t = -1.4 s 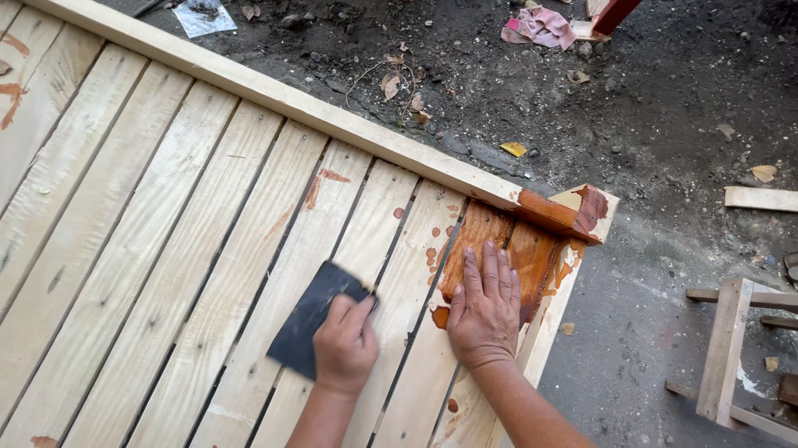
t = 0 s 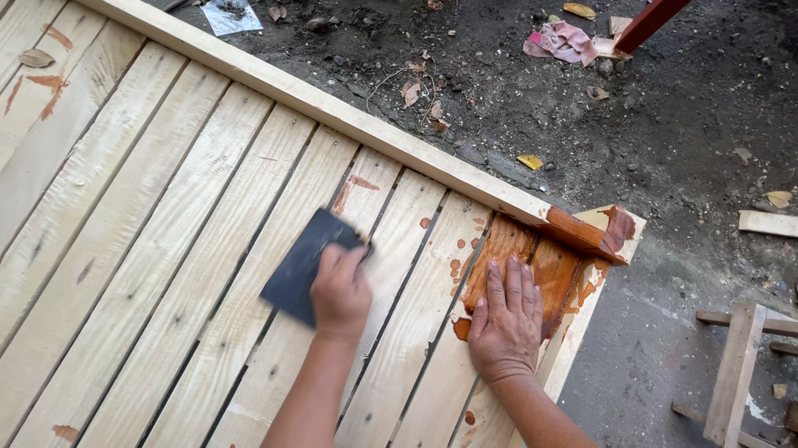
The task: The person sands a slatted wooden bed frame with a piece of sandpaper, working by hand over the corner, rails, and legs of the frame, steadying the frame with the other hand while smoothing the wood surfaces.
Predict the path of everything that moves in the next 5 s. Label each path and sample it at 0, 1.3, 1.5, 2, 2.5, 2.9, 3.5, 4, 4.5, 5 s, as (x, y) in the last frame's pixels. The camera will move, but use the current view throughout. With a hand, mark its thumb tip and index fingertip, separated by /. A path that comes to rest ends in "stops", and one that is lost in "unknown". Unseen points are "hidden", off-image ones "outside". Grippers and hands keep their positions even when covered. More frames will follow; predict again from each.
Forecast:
dark gray sandpaper sheet: (314, 268) (313, 276) (269, 361) (254, 289) (249, 304) (299, 212) (370, 284) (374, 274) (351, 316) (354, 319)
left hand: (359, 259)/(366, 245) (353, 276)/(362, 258) (314, 355)/(325, 336) (301, 280)/(310, 268) (294, 301)/(302, 285) (340, 207)/(348, 197) (414, 282)/(424, 273) (420, 271)/(424, 268) (394, 320)/(403, 300) (392, 318)/(402, 306)

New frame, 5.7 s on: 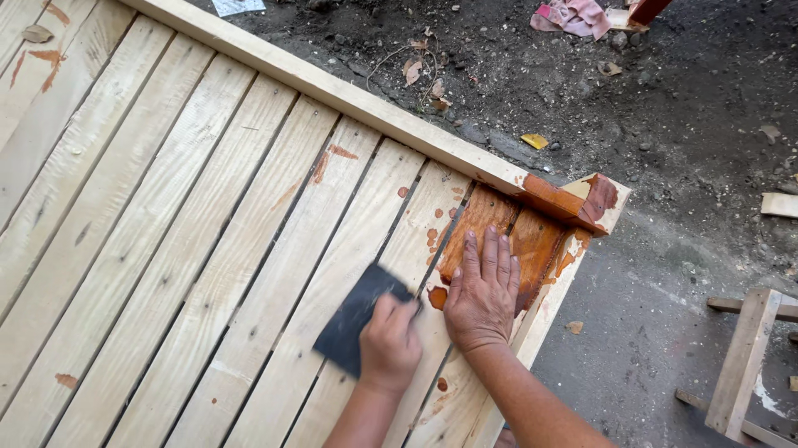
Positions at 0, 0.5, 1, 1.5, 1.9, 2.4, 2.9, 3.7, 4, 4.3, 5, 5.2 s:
dark gray sandpaper sheet: (365, 320) (363, 303) (367, 292) (370, 280) (361, 299) (373, 277) (368, 283) (391, 136) (445, 167) (444, 166) (304, 106) (470, 187)
left hand: (407, 316)/(418, 303) (403, 294)/(412, 285) (406, 283)/(415, 276) (408, 276)/(416, 269) (396, 295)/(408, 287) (407, 275)/(418, 262) (408, 275)/(418, 266) (430, 155)/(432, 116) (479, 198)/(489, 145) (451, 195)/(479, 159) (351, 115)/(345, 87) (487, 215)/(502, 175)
right hand: (457, 272)/(472, 232) (468, 272)/(469, 233) (488, 256)/(469, 228) (488, 258)/(471, 229) (486, 260)/(470, 230) (489, 258)/(481, 224) (484, 262)/(482, 227) (479, 269)/(477, 235) (557, 234)/(544, 217) (542, 182)/(533, 183) (551, 187)/(549, 176) (551, 190)/(548, 181)

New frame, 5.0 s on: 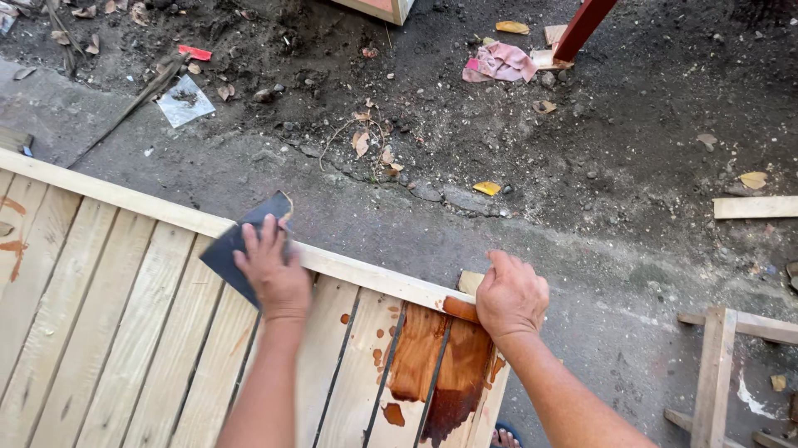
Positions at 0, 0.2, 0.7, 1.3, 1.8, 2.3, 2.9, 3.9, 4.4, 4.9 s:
dark gray sandpaper sheet: (251, 246) (417, 284) (390, 276) (417, 281) (300, 252) (348, 278) (351, 267) (407, 275) (372, 270) (338, 262)
left hand: (296, 241)/(286, 219) (438, 308)/(444, 269) (412, 287)/(413, 249) (443, 298)/(442, 257) (341, 258)/(333, 238) (378, 288)/(382, 255) (380, 290)/(380, 257) (426, 303)/(440, 275) (414, 286)/(413, 295) (371, 265)/(363, 240)
right hand: (493, 269)/(490, 256) (494, 272)/(491, 260) (498, 275)/(495, 264) (500, 275)/(498, 267) (500, 273)/(499, 265) (500, 272)/(497, 264) (500, 274)/(498, 266) (504, 276)/(500, 268) (501, 280)/(496, 269) (488, 284)/(482, 279)

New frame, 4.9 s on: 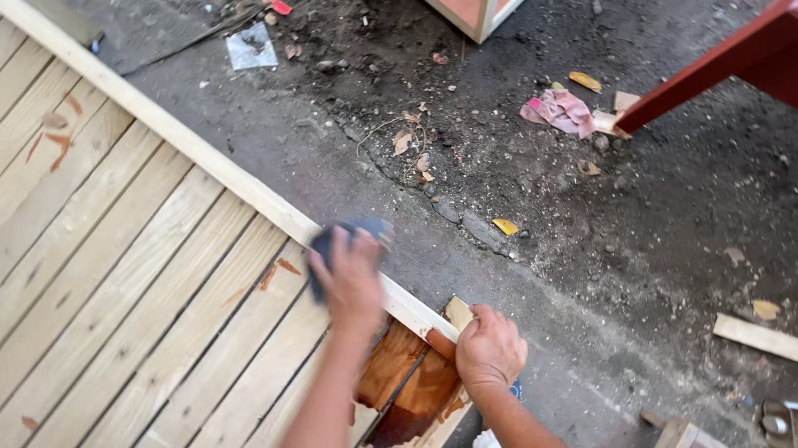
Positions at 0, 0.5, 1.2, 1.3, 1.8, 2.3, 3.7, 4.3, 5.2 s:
dark gray sandpaper sheet: (347, 253) (296, 230) (369, 293) (351, 273) (428, 311) (418, 328) (469, 359) (453, 369) outside
left hand: (375, 266)/(376, 239) (307, 241)/(317, 237) (376, 297)/(375, 282) (361, 271)/(377, 267) (434, 312)/(434, 301) (433, 305)/(407, 312) (487, 324)/(465, 369) (479, 350)/(453, 379) (419, 447)/outside
right hand: (477, 320)/(473, 313) (478, 321)/(473, 316) (365, 234)/(356, 246) (353, 221)/(344, 236) (287, 267)/(285, 271) (319, 305)/(329, 298) (356, 351)/(363, 341) (415, 370)/(412, 360) (405, 419)/(396, 402)

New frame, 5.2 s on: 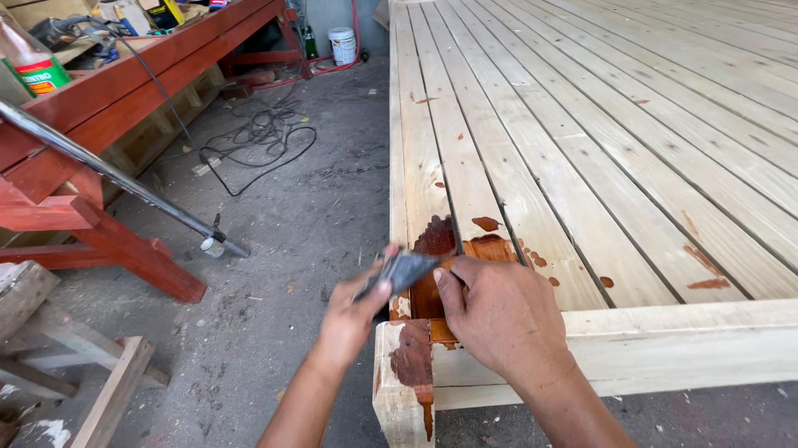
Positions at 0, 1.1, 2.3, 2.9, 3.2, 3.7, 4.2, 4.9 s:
dark gray sandpaper sheet: (399, 273) (410, 402) (413, 416) (409, 403) (407, 343) (406, 340) (406, 369) (401, 428)
left hand: (390, 280)/(394, 250) (409, 407)/(412, 394) (416, 410)/(436, 394) (410, 404)/(417, 372) (411, 370)/(424, 340) (407, 369)/(419, 345) (413, 402)/(428, 365) (403, 414)/(424, 421)
right hand: (437, 270)/(452, 285) (467, 262)/(485, 282) (468, 258)/(492, 282) (464, 256)/(491, 278) (452, 262)/(484, 307) (466, 258)/(478, 293) (469, 260)/(477, 277) (474, 267)/(479, 291)

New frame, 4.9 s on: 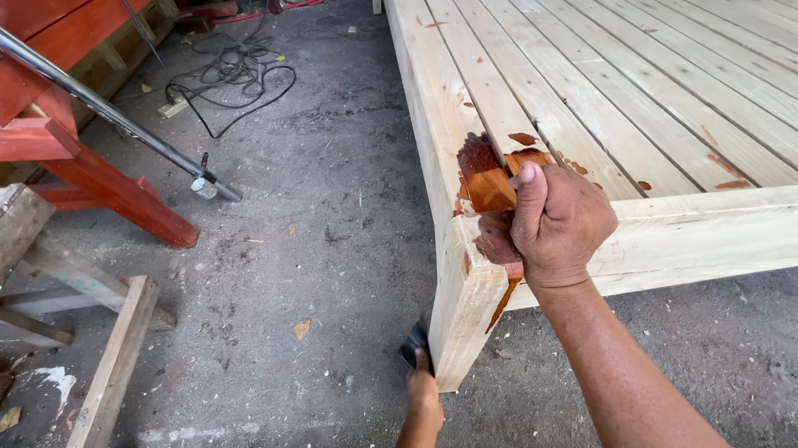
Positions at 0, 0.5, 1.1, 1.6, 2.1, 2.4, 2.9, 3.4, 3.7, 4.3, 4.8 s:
dark gray sandpaper sheet: (415, 345) (422, 267) (453, 255) (457, 258) (434, 241) (440, 242) (441, 242) (440, 229) (447, 240) (471, 219) (447, 179)
left hand: (419, 330)/(434, 339) (434, 282)/(439, 264) (462, 297)/(450, 251) (451, 284)/(441, 242) (437, 257)/(442, 239) (443, 259)/(448, 243) (442, 259)/(440, 232) (441, 242)/(446, 238) (450, 258)/(456, 240) (484, 239)/(485, 219) (452, 190)/(454, 215)
right hand: (527, 159)/(523, 189) (518, 158)/(522, 189) (516, 159)/(518, 186) (509, 145)/(514, 174) (533, 141)/(525, 135) (529, 139)/(520, 134) (528, 134)/(519, 128) (529, 137)/(516, 135) (529, 137)/(520, 131) (542, 110)/(523, 109) (541, 101)/(527, 91)

